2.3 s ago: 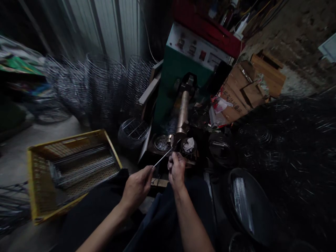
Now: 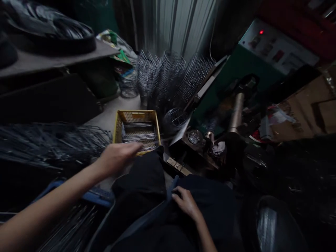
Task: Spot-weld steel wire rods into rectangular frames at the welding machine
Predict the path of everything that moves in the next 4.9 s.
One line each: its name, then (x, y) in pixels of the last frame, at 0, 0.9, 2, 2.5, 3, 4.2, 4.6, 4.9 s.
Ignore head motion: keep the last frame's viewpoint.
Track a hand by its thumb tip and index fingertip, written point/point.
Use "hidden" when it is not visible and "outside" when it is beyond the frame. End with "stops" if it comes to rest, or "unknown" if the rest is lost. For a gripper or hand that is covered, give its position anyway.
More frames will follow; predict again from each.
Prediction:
left hand: (136, 151)/(140, 149) (110, 155)/(112, 154) unknown
right hand: (174, 196)/(170, 194) (173, 191)/(172, 187) unknown

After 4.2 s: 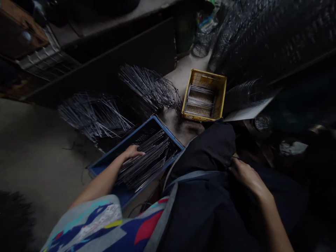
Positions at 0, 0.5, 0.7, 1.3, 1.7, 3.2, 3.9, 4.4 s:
bundle of rectangular wire frames: (147, 155) (145, 151) (143, 144) (153, 126) (210, 104) (250, 140) (237, 158) (230, 155)
left hand: (144, 153)/(143, 151) (139, 155)/(139, 151) (138, 153)/(137, 151) (147, 124)/(133, 122) (208, 102)/(190, 94) (250, 133)/(237, 135) (234, 159)/(226, 152) unknown
right hand: (231, 167)/(230, 158) (231, 168)/(230, 161) (233, 168)/(232, 159) (237, 169)/(235, 161) (244, 170)/(240, 161) (238, 148)/(217, 138) (211, 175)/(210, 151) (208, 175)/(210, 151)

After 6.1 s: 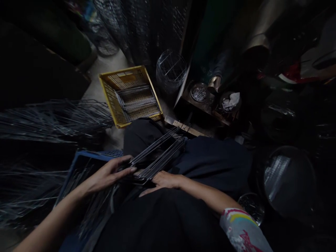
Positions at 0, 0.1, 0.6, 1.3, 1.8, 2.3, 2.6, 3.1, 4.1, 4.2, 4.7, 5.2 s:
bundle of rectangular wire frames: (154, 157) (154, 156) (156, 154) (144, 151) (142, 151) (151, 156) (152, 151) (148, 151) (151, 151) (150, 151) (149, 149) (145, 152)
left hand: (138, 168)/(136, 167) (136, 167)/(135, 167) (151, 133)/(143, 137) (181, 118)/(175, 119) (142, 133)/(135, 138) (126, 148)/(126, 142) (126, 150)/(127, 145) (123, 142)/(126, 136) (125, 149)/(131, 144) (128, 150)/(131, 147) (129, 135)/(128, 139) (144, 115)/(141, 118)
right hand: (141, 198)/(131, 176) (140, 195)/(130, 173) (147, 174)/(138, 164) (114, 195)/(112, 187) (132, 174)/(127, 166) (138, 185)/(137, 160) (133, 186)/(135, 160) (131, 185)/(133, 185) (173, 145)/(171, 140) (173, 147)/(172, 142) (175, 156)/(174, 151) (171, 149)/(168, 141)

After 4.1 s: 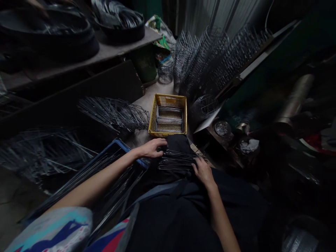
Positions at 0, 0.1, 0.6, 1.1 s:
left hand: (161, 151)/(166, 149) (165, 153)/(166, 151) (173, 142)/(168, 144) (182, 132)/(179, 133)
right hand: (193, 164)/(193, 159) (193, 165)/(192, 161) (192, 175)/(192, 170) (193, 167)/(192, 159)

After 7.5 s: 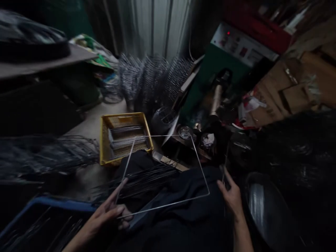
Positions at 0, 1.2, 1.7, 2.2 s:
rectangular wire frame: (164, 172) (164, 174) (168, 176) (172, 178)
straight steel rod: (225, 172) (193, 170) (193, 169) (171, 174)
left hand: (126, 205)/(123, 184) (132, 208)/(128, 182) unknown
right hand: (220, 181)/(224, 168) (188, 205)/(189, 178) (189, 204)/(189, 178) (170, 218)/(171, 183)

